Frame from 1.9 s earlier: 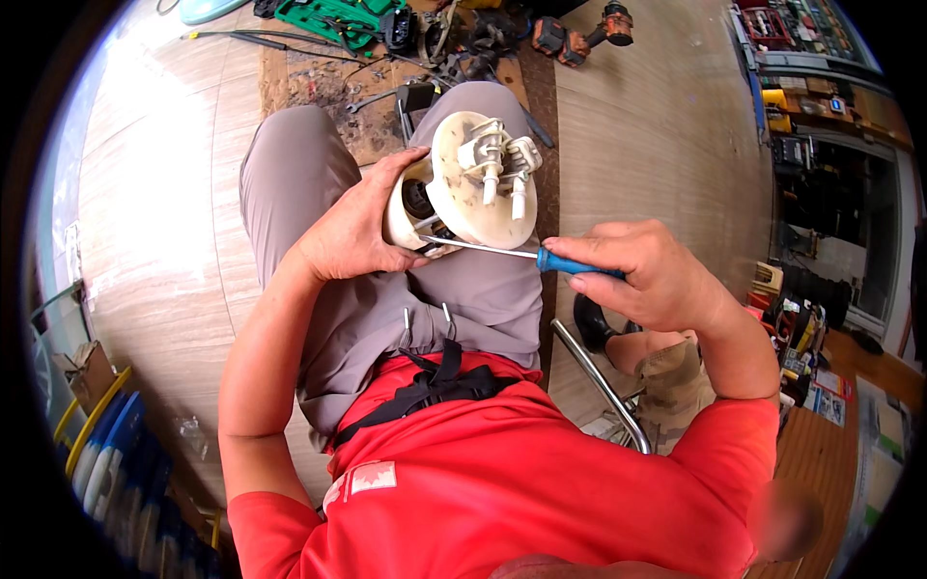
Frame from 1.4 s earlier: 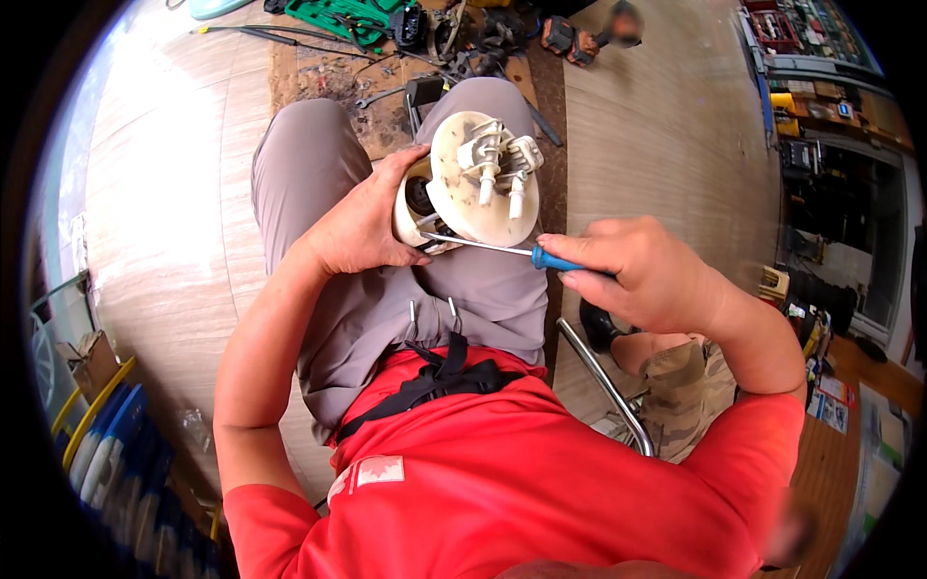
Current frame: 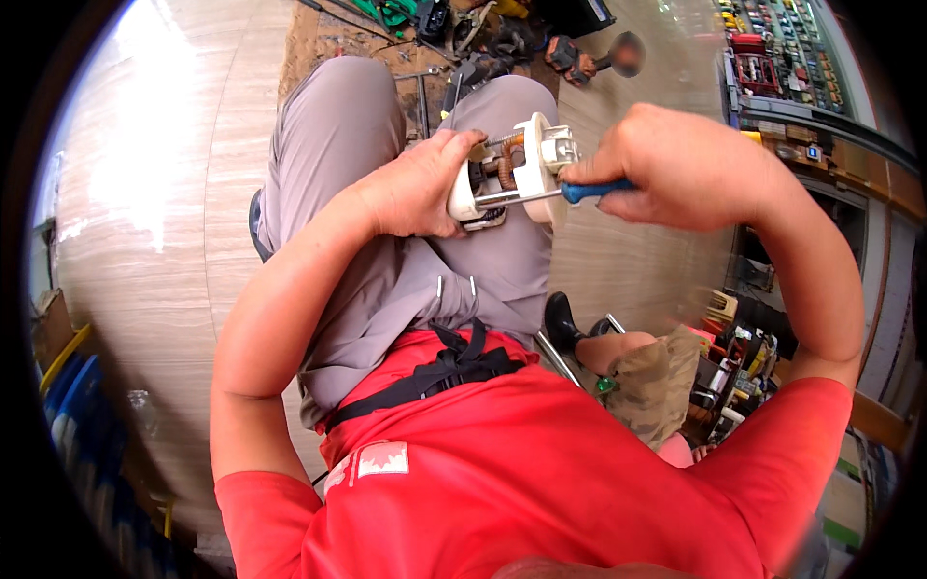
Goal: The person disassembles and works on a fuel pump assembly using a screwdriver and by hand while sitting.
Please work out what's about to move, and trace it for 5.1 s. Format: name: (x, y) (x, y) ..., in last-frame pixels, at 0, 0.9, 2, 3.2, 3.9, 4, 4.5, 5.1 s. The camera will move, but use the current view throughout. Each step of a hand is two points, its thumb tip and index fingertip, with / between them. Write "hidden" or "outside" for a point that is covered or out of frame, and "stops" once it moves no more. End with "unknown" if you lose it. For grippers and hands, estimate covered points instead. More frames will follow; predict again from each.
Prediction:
white plastic fuel pump assembly: (500, 174) (503, 165) (490, 168) (499, 168) (490, 193) stops
blue-handled screwdriver: (565, 193) (578, 210) (559, 211) (565, 231) (547, 266) (545, 269) (572, 254) (538, 149)
left hand: (454, 226)/(483, 134) (455, 223)/(480, 128) (451, 225)/(469, 131) (455, 230)/(470, 129) (444, 242)/(463, 143) (444, 245)/(464, 146) (448, 246)/(473, 146) (451, 232)/(478, 148)
right hand: (622, 202)/(582, 181) (616, 236)/(588, 201) (597, 235)/(569, 198) (606, 270)/(602, 231) (571, 313)/(573, 306) (565, 326)/(574, 312) (576, 286)/(590, 268) (511, 107)/(509, 121)

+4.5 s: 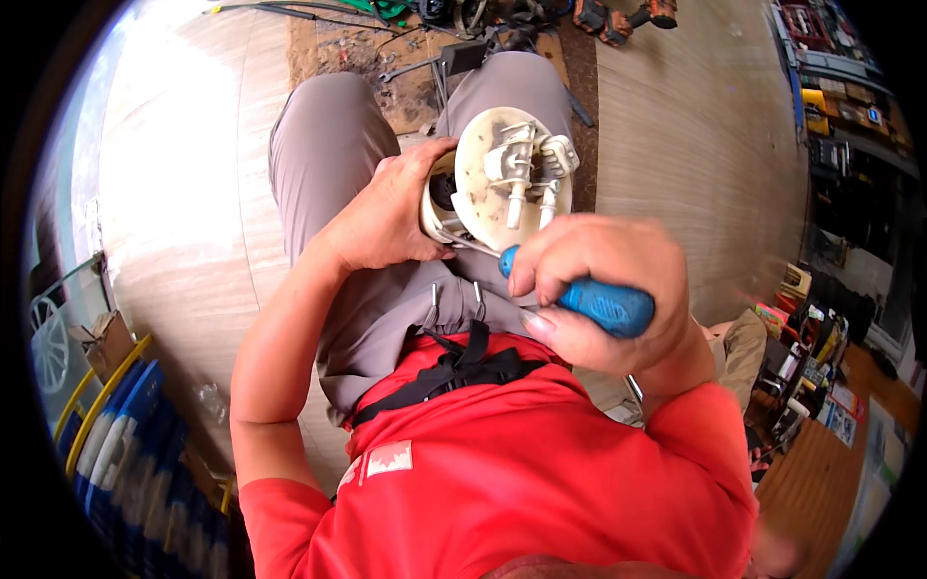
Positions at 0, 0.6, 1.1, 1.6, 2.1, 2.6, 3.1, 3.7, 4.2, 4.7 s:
white plastic fuel pump assembly: (492, 184) (488, 187) (498, 183) (480, 190) (484, 160) (471, 148) (482, 173) (478, 170) (478, 168) (488, 177)
blue-handled screwdriver: (533, 275) (457, 156) (413, 136) (475, 178) (544, 234) (532, 192) (566, 240) (560, 232) (518, 177) (472, 134)
left hand: (449, 249)/(462, 139) (454, 233)/(468, 140) (453, 229)/(473, 132) (452, 238)/(462, 133) (468, 239)/(429, 132) (468, 228)/(425, 129) (453, 254)/(428, 142) (460, 250)/(437, 152) (462, 245)/(439, 149) (469, 246)/(449, 146)
right hand: (539, 315)/(556, 293) (400, 118)/(419, 128) (345, 97)/(356, 115) (443, 183)/(466, 159) (584, 268)/(594, 256) (548, 191)/(548, 185) (604, 269)/(613, 244) (599, 242)/(606, 234) (509, 154)/(524, 154) (415, 71)/(424, 56)

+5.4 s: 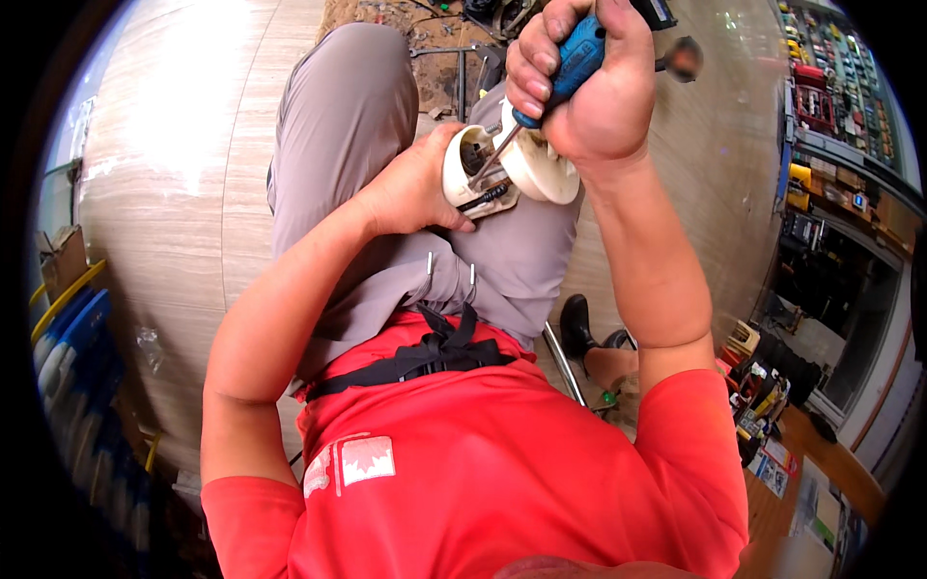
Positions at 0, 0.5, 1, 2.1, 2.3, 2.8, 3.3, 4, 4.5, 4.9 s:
white plastic fuel pump assembly: (500, 164) (502, 166) (495, 169) (475, 159) (492, 161) (504, 165) (489, 132) (460, 127) (468, 144) (482, 180)
blue-handled screwdriver: (533, 109) (531, 118) (525, 130) (608, 199) (605, 235) (569, 270) (651, 269) (662, 239) (668, 262) (667, 241)
left hand: (467, 227)/(472, 129) (467, 225)/(473, 131) (468, 223)/(471, 131) (453, 228)/(458, 135) (463, 229)/(461, 136) (469, 229)/(467, 135) (471, 214)/(460, 113) (430, 177)/(466, 132) (430, 196)/(467, 123) (448, 249)/(480, 154)
right hand: outside/(561, 25) (600, 4)/(558, 46) (552, 23)/(519, 73) (648, 249)/(578, 204) (662, 316)/(601, 258) (624, 375)/(601, 327) (772, 373)/(728, 321) (766, 357)/(724, 275) (759, 385)/(733, 279) (802, 245)/(760, 237)

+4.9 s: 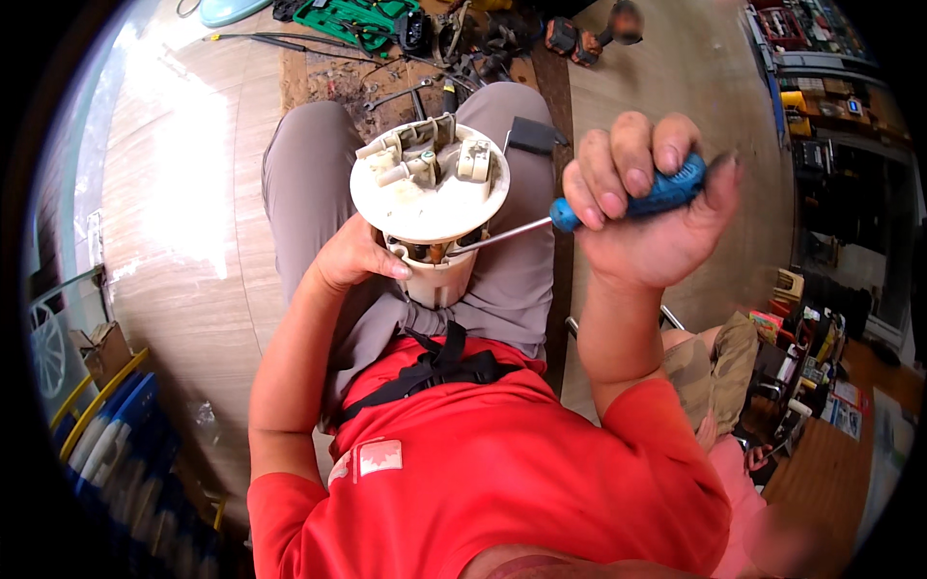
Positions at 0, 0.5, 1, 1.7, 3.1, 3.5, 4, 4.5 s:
white plastic fuel pump assembly: (430, 210) (428, 211) (421, 196) (426, 199) (448, 231) (442, 237) (432, 238) (431, 236)
blue-handled screwdriver: (574, 213) (559, 204) (580, 203) (644, 208) (584, 217) (544, 194) (525, 207) (543, 224)
left hand: (410, 279)/(430, 186) (419, 271)/(416, 183) (425, 235)/(393, 169) (394, 223)/(419, 179) (421, 301)/(436, 203) (430, 290)/(432, 209) (423, 290)/(422, 216) (422, 291)/(422, 215)
right hand: (742, 158)/(675, 170) (716, 151)/(641, 160) (736, 201)/(649, 181) (805, 217)/(753, 200) (697, 152)/(634, 181) (622, 98)/(577, 141) (584, 115)/(536, 152) (620, 150)/(560, 181)

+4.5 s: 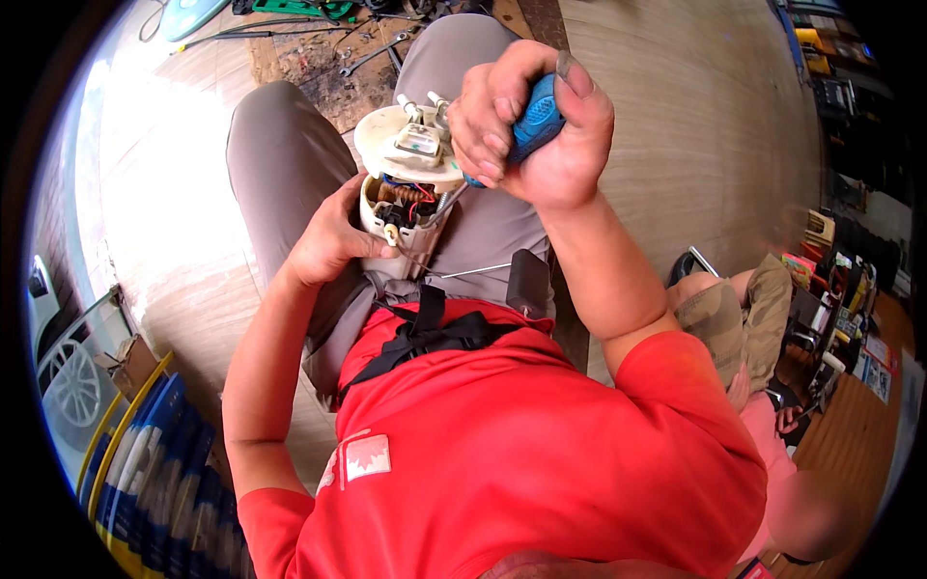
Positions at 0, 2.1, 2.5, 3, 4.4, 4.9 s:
white plastic fuel pump assembly: (406, 194) (375, 195) (377, 187) (380, 185) (363, 186) (387, 197)
blue-handled screwdriver: (488, 164) (441, 134) (438, 311) (457, 113) (455, 130) (440, 171)
left hand: (399, 256)/(396, 173) (363, 147)/(346, 122) (362, 140)/(344, 122) (350, 139)/(347, 117) (275, 160)/(330, 119) (340, 144)/(376, 124)
right hand: (575, 51)/(507, 105) (496, 111)/(447, 150) (446, 420)/(462, 352) (565, 3)/(499, 58) (410, 170)/(415, 117) (415, 210)/(421, 178)

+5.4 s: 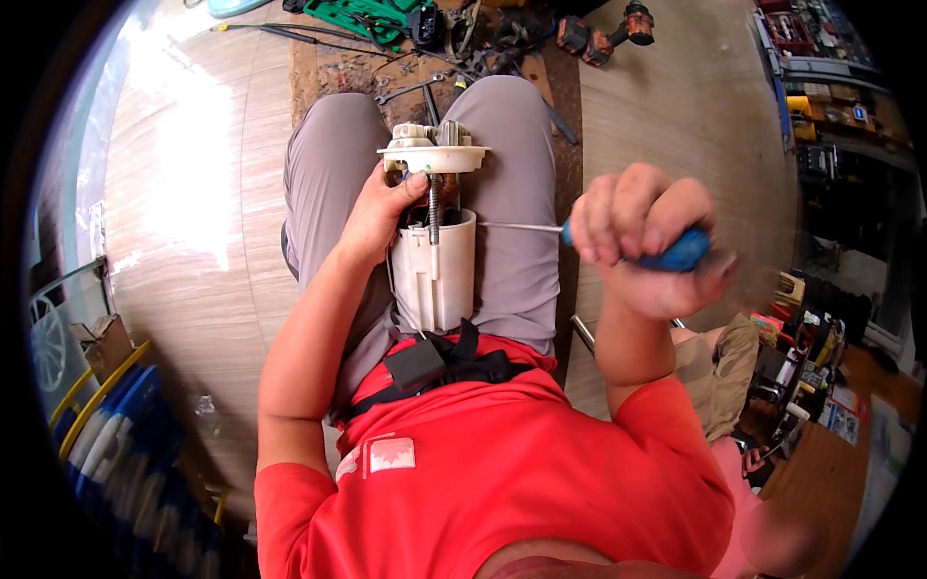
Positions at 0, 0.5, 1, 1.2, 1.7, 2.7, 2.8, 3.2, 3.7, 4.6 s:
blue-handled screwdriver: (582, 236) (534, 244) (469, 328) (532, 268) (501, 312) (551, 310) (501, 325) (573, 255) (639, 275) (560, 276)
left hand: (427, 173)/(428, 154) (426, 172)/(429, 153) (420, 164)/(432, 156) (417, 166)/(429, 156) (408, 166)/(421, 156) (405, 192)/(426, 159) (404, 180)/(423, 156) (389, 181)/(427, 165) (372, 163)/(418, 163) (417, 224)/(418, 166)
right hand: (743, 278)/(648, 247) (671, 318)/(581, 271) (457, 438)/(482, 399) (548, 383)/(543, 330) (519, 424)/(521, 377) (561, 413)/(558, 373) (500, 414)/(507, 394) (673, 297)/(618, 283) (732, 361)/(712, 325) (678, 350)/(649, 316)

